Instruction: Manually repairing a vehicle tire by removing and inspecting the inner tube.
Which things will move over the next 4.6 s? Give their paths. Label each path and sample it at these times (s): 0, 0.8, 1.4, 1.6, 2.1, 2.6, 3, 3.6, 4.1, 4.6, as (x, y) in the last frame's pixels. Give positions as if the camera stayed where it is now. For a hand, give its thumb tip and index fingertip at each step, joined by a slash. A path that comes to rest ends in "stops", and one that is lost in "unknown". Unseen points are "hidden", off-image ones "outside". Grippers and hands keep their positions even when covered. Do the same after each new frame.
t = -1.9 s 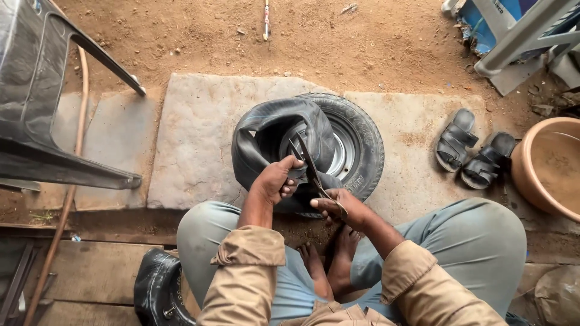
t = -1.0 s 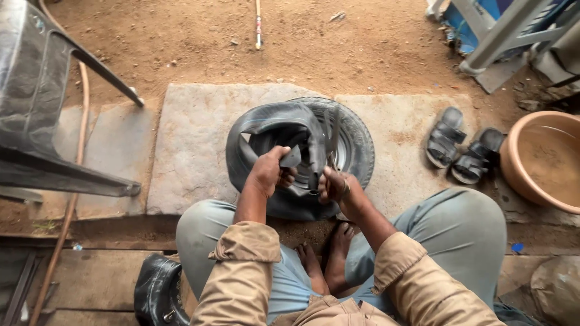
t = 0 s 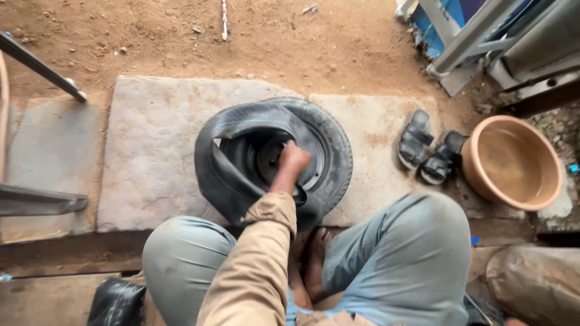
black rubber inner tube with blue line: (254, 161) (272, 163) (277, 143) (284, 143) (292, 155) (291, 158) (287, 150) (287, 144) (286, 139) (292, 150)
large metal scissors: (374, 107) (313, 120) (368, 122) (368, 144) (332, 190) (314, 167) (310, 164) (307, 199) (299, 186) (287, 190)
left hand: (311, 154)/(294, 146) (226, 174)/(220, 183) (212, 144)/(191, 139) (225, 134)/(194, 119) (287, 203)/(258, 171) (278, 204)/(248, 178) (289, 178)/(269, 178) (279, 183)/(273, 190) (278, 182)/(272, 177) (280, 192)/(278, 192)
right hand: (498, 286)/(506, 285) (313, 138)/(330, 132) (347, 142)/(356, 143) (352, 160)/(366, 165) (333, 203)/(349, 197) (307, 190)/(327, 187) (304, 189)/(312, 192) (316, 211)/(331, 226) (305, 199)/(320, 214) (295, 192)/(294, 217)

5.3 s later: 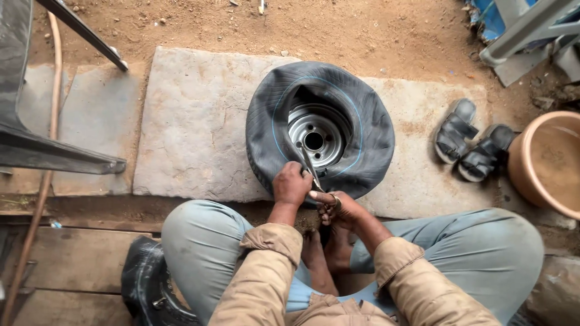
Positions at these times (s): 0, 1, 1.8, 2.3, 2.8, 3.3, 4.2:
left hand: (305, 171)/(300, 168) (298, 167)/(294, 169) (297, 170)/(293, 171) (300, 175)/(297, 178) (296, 166)/(294, 167) (296, 168)/(293, 171) (293, 157)/(288, 159)
right hand: (313, 193)/(323, 205) (308, 193)/(314, 207) (302, 203)/(311, 214) (307, 188)/(310, 203) (303, 199)/(312, 211) (301, 189)/(309, 201) (297, 187)/(305, 197)

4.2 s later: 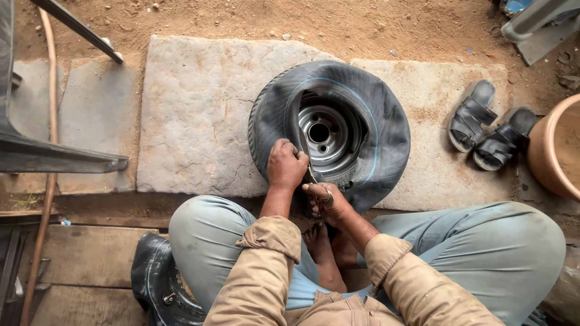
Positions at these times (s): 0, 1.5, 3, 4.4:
black rubber inner tube with blue line: (332, 134) (332, 148) (378, 160) (291, 122)
large metal scissors: (313, 176) (312, 176) (420, 142) (343, 200)
left hand: (300, 153)/(295, 156) (279, 156)/(271, 165) (299, 190)/(288, 181) (308, 177)/(308, 183)
right hand: (305, 185)/(313, 196) (310, 196)/(316, 205) (416, 135)/(414, 146) (359, 208)/(375, 234)

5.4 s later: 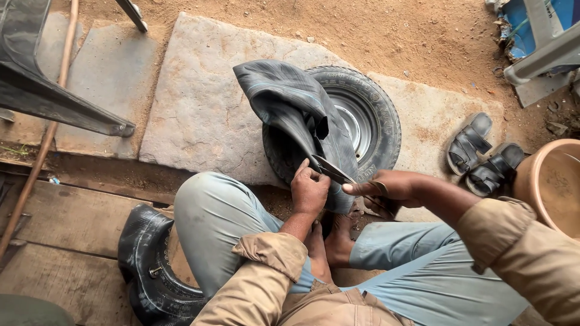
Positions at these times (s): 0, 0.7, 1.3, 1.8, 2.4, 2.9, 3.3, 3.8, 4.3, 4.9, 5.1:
black rubber inner tube with blue line: (301, 122) (302, 122) (343, 111) (336, 116) (333, 124) (333, 125) (330, 130) (325, 133) (319, 135) (329, 134) (331, 132)
large metal scissors: (344, 179) (329, 168) (350, 170) (340, 161) (338, 166) (337, 172) (337, 174) (333, 173) (331, 169) (333, 174) (336, 169)
left hand: (324, 176)/(319, 181) (310, 158)/(306, 159) (332, 45)/(330, 43) (325, 125)/(310, 123) (329, 166)/(325, 168) (328, 165)/(324, 167) (328, 163)/(322, 166) (323, 165)/(316, 171) (319, 161)/(314, 165) (302, 97)/(297, 87) (310, 104)/(305, 96)
right hand: (347, 189)/(378, 205) (330, 177)/(341, 196) (354, 183)/(355, 200) (344, 176)/(338, 195) (338, 176)/(335, 198) (330, 186)/(338, 199) (330, 190)/(336, 200) (327, 189)/(339, 200) (326, 188)/(340, 196) (337, 189)/(343, 203) (339, 182)/(342, 199)

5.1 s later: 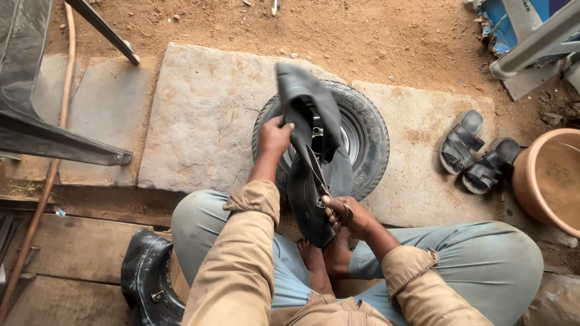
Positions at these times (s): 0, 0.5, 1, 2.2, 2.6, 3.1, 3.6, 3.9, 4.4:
black rubber inner tube with blue line: (316, 149) (311, 148) (309, 147) (301, 150) (297, 154) (296, 152) (296, 152) (299, 155) (304, 159)
large metal scissors: (322, 186) (314, 184) (315, 184) (307, 175) (306, 180) (311, 178) (308, 171) (315, 180) (322, 159)
left hand: (293, 124)/(288, 117) (291, 123)/(280, 124) (288, 123)/(277, 124) (297, 174)/(280, 142) (292, 179)/(277, 152) (291, 167)/(270, 142) (293, 168)/(273, 139) (291, 164)/(270, 143) (282, 163)/(267, 136)
right hand: (326, 199)/(331, 215) (314, 198)/(318, 209) (311, 200)/(318, 210) (305, 187)/(312, 199) (302, 193)/(314, 199) (309, 195)/(327, 199) (308, 186)/(321, 188) (317, 199)/(336, 203) (315, 172)/(325, 181)

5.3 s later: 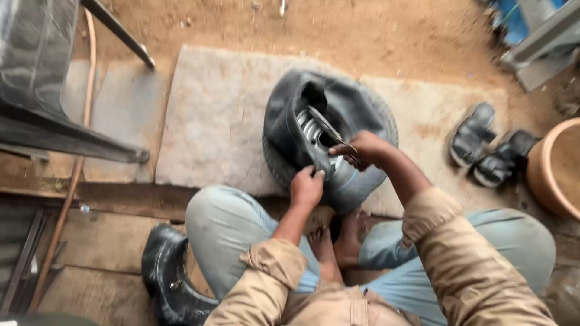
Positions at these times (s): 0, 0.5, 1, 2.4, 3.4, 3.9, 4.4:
large metal scissors: (333, 136) (352, 199) (350, 198) (322, 178) (312, 163) (310, 172) (309, 161)
left hand: (321, 175)/(316, 172) (318, 175)/(319, 179) (318, 176)/(316, 180) (314, 172)/(310, 176) (305, 164)/(301, 167) (298, 154)/(293, 159) (300, 158)/(296, 162)
right hand: (333, 153)/(351, 161) (361, 212)/(368, 231) (353, 211)/(369, 234) (320, 192)/(331, 206) (312, 172)/(315, 190) (305, 183)/(314, 194) (307, 172)/(314, 183)

